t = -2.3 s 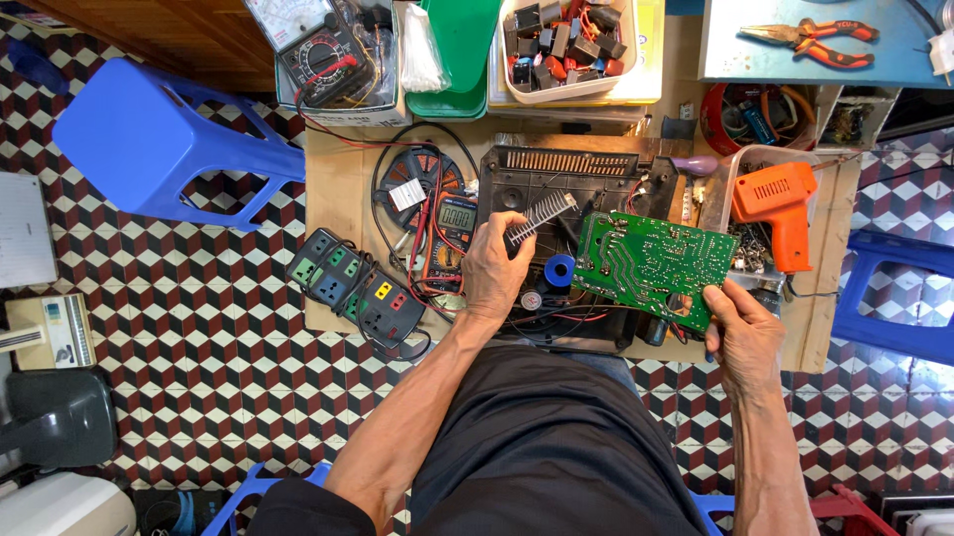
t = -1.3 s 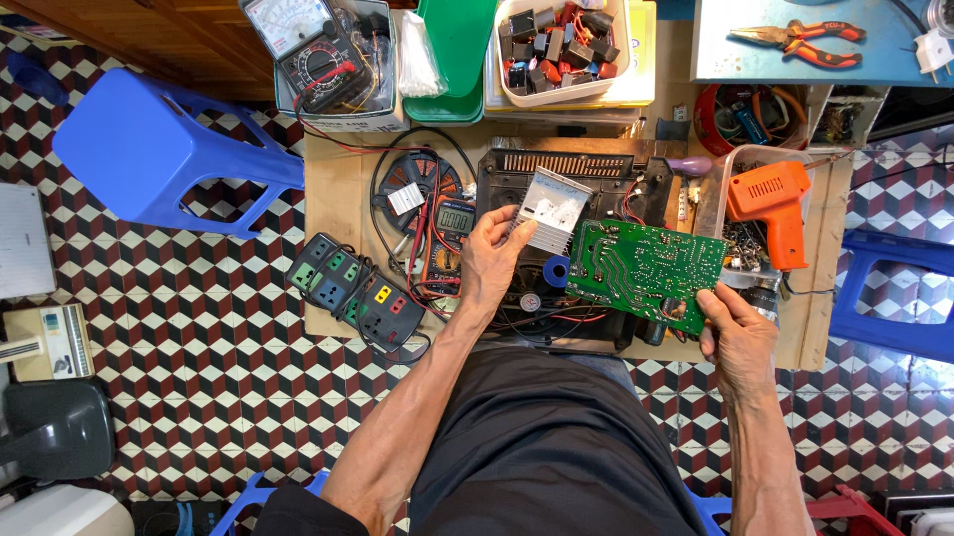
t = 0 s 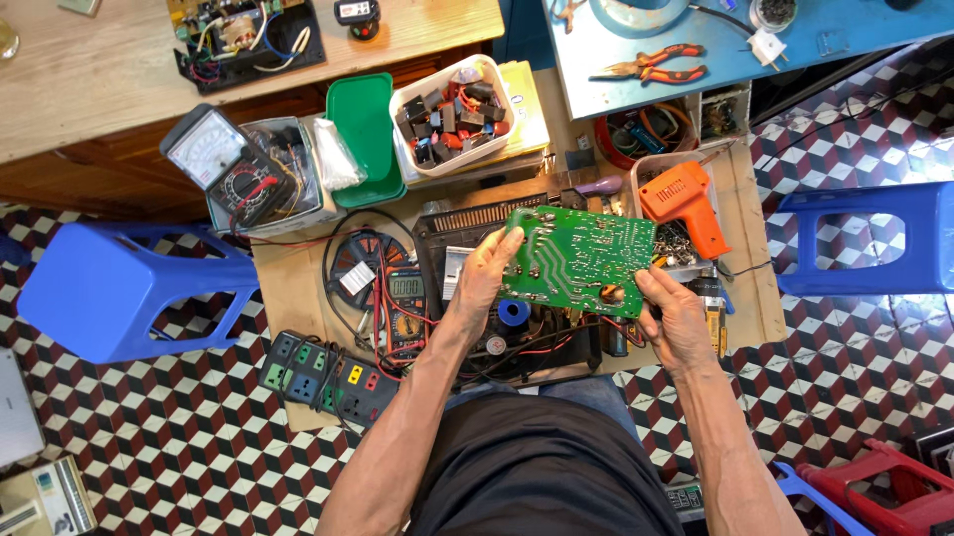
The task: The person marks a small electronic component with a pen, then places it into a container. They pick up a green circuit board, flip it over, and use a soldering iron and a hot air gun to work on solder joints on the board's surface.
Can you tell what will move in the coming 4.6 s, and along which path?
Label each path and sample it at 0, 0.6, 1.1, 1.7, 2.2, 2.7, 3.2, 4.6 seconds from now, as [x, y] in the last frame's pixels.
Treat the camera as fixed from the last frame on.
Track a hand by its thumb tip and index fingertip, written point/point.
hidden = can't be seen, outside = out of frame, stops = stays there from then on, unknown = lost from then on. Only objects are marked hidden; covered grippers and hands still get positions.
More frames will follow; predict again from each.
green circuit board: [578, 261] [584, 230] [570, 224] [594, 216] [635, 210] [640, 227] [643, 232] [626, 241]
left hand: [516, 235]/[529, 231] [530, 205]/[543, 205] [515, 199]/[522, 193] [556, 172]/[545, 166] [608, 158]/[593, 153] [596, 169]/[587, 176] [609, 179]/[599, 175] [589, 180]/[577, 171]
right hand: [645, 275]/[629, 268] [652, 242]/[637, 236] [634, 236]/[618, 231] [641, 261]/[631, 249] [676, 264]/[670, 249] [688, 278]/[679, 260] [690, 286]/[682, 271] [674, 288]/[665, 277]

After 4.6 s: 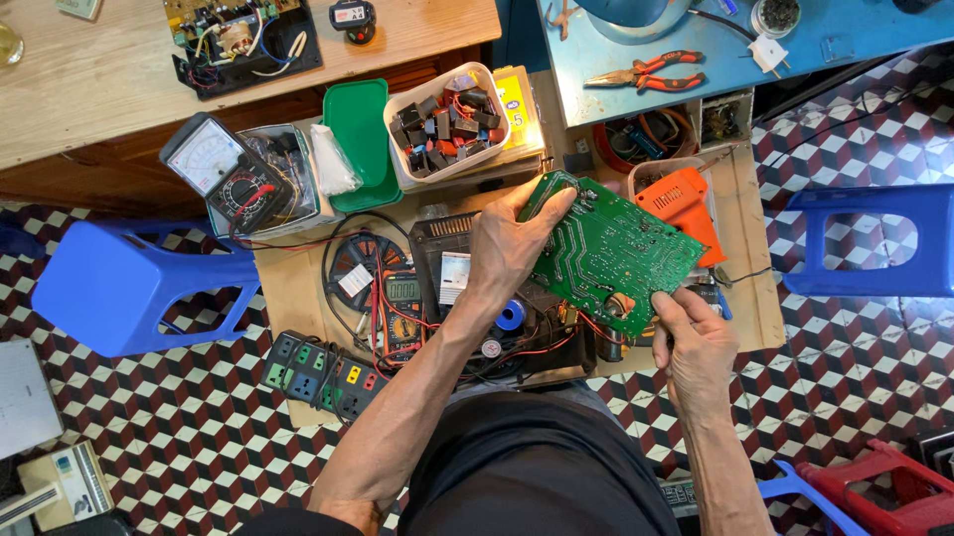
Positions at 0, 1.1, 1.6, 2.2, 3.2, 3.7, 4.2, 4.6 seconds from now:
green circuit board: [611, 253] [525, 281] [579, 285] [654, 289] [686, 284] [702, 285] [681, 267] [604, 238]
white plastic tub of components: [447, 124] [447, 124] [447, 124] [447, 124] [447, 124] [444, 115] [524, 253] [518, 246]
left hand: [570, 196]/[562, 183] [475, 238]/[479, 239] [530, 223]/[535, 222] [403, 180]/[403, 186] [429, 194]/[409, 194] [404, 152]/[415, 167] [469, 265]/[473, 274] [488, 275]/[494, 281]
right hand: [660, 300]/[653, 287] [563, 313]/[556, 323] [611, 325]/[612, 341] [672, 343]/[672, 346] [698, 344]/[695, 342] [714, 345]/[705, 346] [692, 324]/[685, 323] [624, 291]/[621, 287]

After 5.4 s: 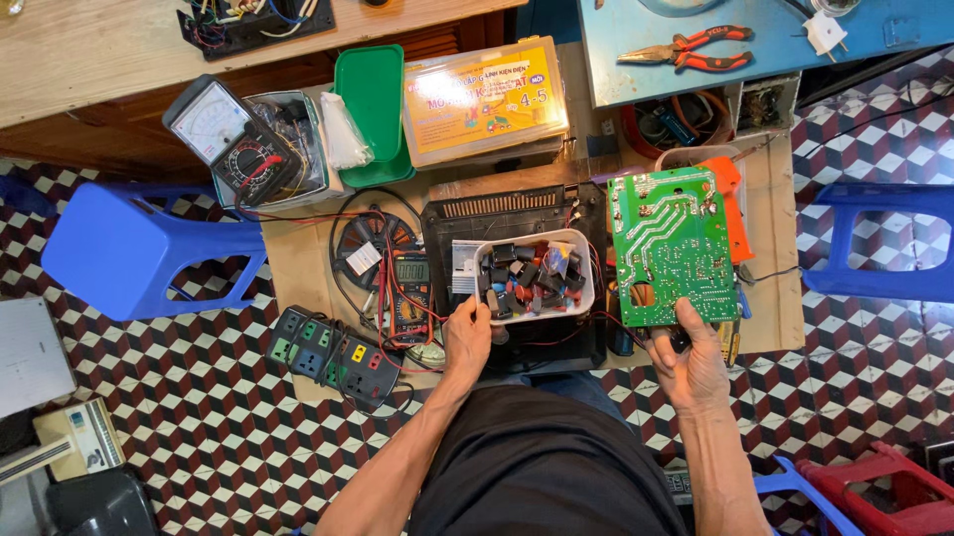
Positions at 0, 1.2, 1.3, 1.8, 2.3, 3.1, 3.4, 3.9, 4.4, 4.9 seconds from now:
green circuit board: [672, 247] [663, 231] [641, 217] [626, 193] [584, 177] [555, 188] [558, 189] [561, 183] [599, 158] [599, 158]
white plastic tub of components: [534, 277] [541, 209] [537, 206] [515, 171] [508, 196] [498, 192] [523, 179] stops
small black pinned component: hidden hidden hidden hidden hidden hidden hidden [632, 287] [624, 209] [646, 129]
left hand: [485, 307]/[490, 311] [500, 230]/[507, 223] [501, 229]/[507, 216] [484, 221]/[477, 186] [495, 227]/[500, 214] [499, 182]/[480, 168] [518, 166]/[482, 143] [535, 197]/[518, 171] [615, 221]/[616, 186] outside
right hand: [687, 303]/[674, 299] [674, 286]/[666, 283] [656, 271]/[647, 269] [643, 250]/[634, 245] [601, 227]/[596, 226] [564, 238]/[560, 253] [583, 256]/[584, 254] [678, 247]/[617, 240] [675, 203]/[614, 194] [741, 112]/[691, 130]

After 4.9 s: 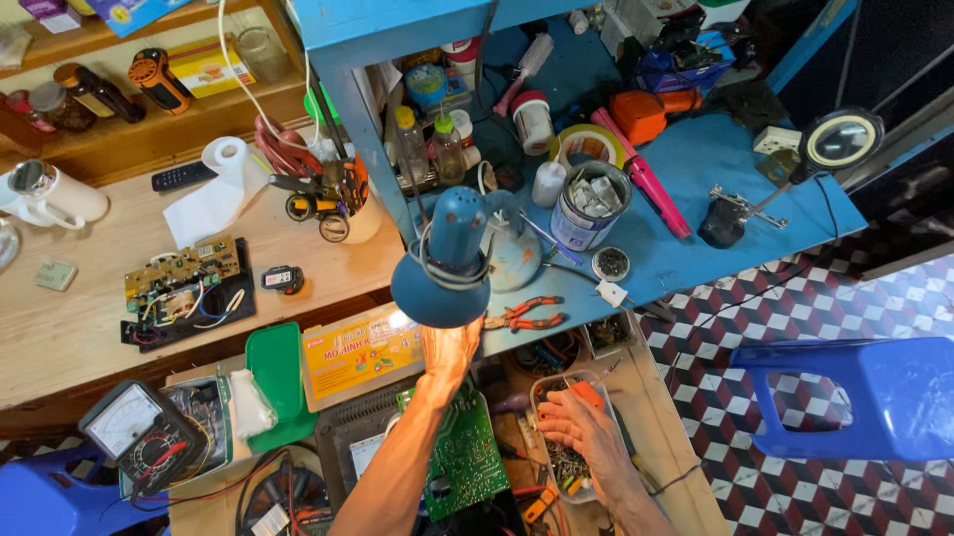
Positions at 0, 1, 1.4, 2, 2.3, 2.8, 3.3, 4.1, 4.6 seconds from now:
small black pinned component: [452, 432] [418, 320] stops
left hand: [480, 301]/[471, 287] [534, 425]/[542, 415] [576, 518]/[569, 527] outside [692, 514]/[708, 535] [657, 440]/[689, 437] [570, 345]/[610, 312] [578, 335]/[584, 318] [592, 325]/[597, 308]
right hand: [572, 393]/[550, 397] [601, 385]/[588, 373] outside/[672, 514] outside [802, 510]/[775, 491] [761, 302]/[717, 295] [415, 36]/[412, 51] [333, 89]/[340, 119] [360, 75]/[362, 109]

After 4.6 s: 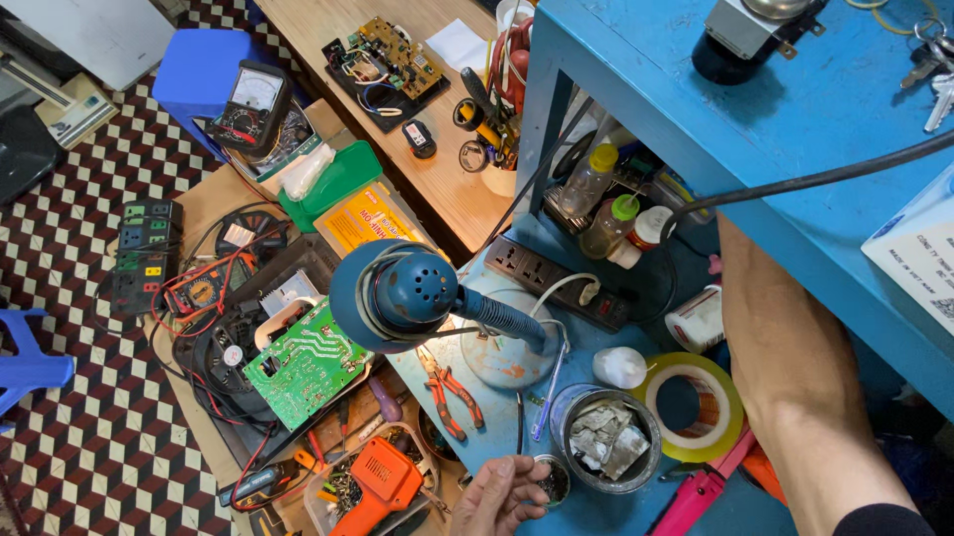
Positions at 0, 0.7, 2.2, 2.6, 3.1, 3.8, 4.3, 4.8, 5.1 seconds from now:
beige desoldering pump: hidden hidden outside outside outside [63, 383] [80, 179] [167, 196] [178, 171]
orange soldering gun: [383, 475] [383, 475] [383, 475] [383, 475] [383, 475] [383, 475] [383, 475] [368, 421] [379, 430]
left hand: [501, 465]/[526, 466] [506, 528]/[534, 530] outside outside outside outside/[54, 318] [94, 181]/[111, 183] [164, 198]/[207, 186] [187, 175]/[212, 167]
right hand: [724, 102]/[682, 124] [937, 163]/[843, 166] outside outside outside [46, 382]/[67, 375] [140, 387]/[199, 391] [332, 430]/[368, 446] [351, 444]/[377, 448]

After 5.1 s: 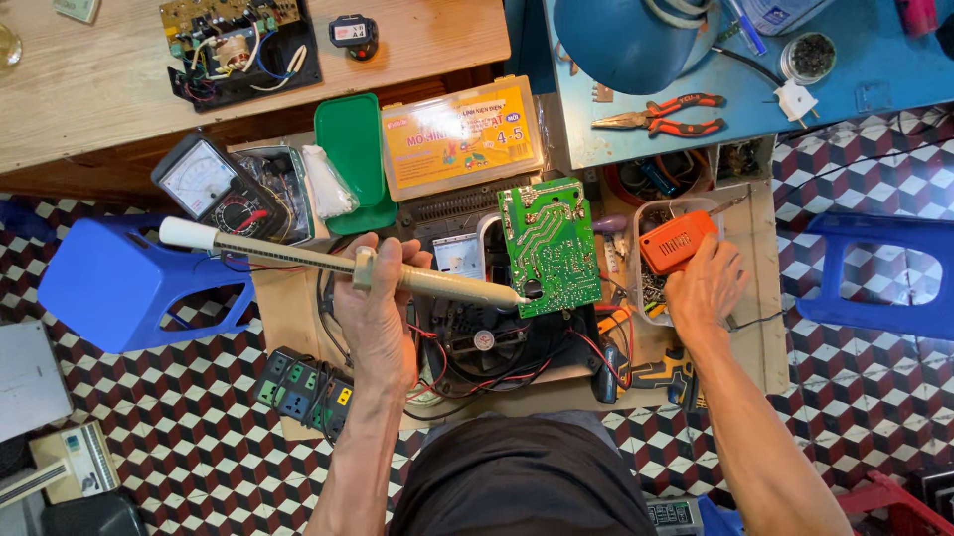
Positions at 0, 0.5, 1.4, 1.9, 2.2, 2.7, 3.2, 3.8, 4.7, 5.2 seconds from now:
beige desoldering pump: [373, 271] [408, 236] [397, 242] [384, 232] [396, 228] [403, 229] [398, 235] [408, 243] [472, 299] [378, 329]
orange soldering gun: [678, 243] [667, 242] [851, 175] [861, 132] [852, 136] [848, 138] [849, 131] [871, 169] [661, 290] [661, 301]
left hand: [392, 251]/[375, 238] [434, 227]/[415, 196] [413, 219]/[407, 227] [401, 229]/[388, 208] [416, 225]/[400, 210] [421, 225]/[405, 210] [418, 232]/[403, 215] [425, 237]/[415, 224] [500, 282]/[496, 282] [385, 306]/[404, 294]
right hand: [684, 272]/[706, 241] [677, 274]/[712, 236] [784, 172]/[783, 181] [804, 118]/[803, 134] [797, 122]/[801, 132] [795, 124]/[799, 134] [794, 120]/[798, 131] [813, 153]/[810, 164] [683, 319]/[715, 302] [748, 176]/[754, 176]

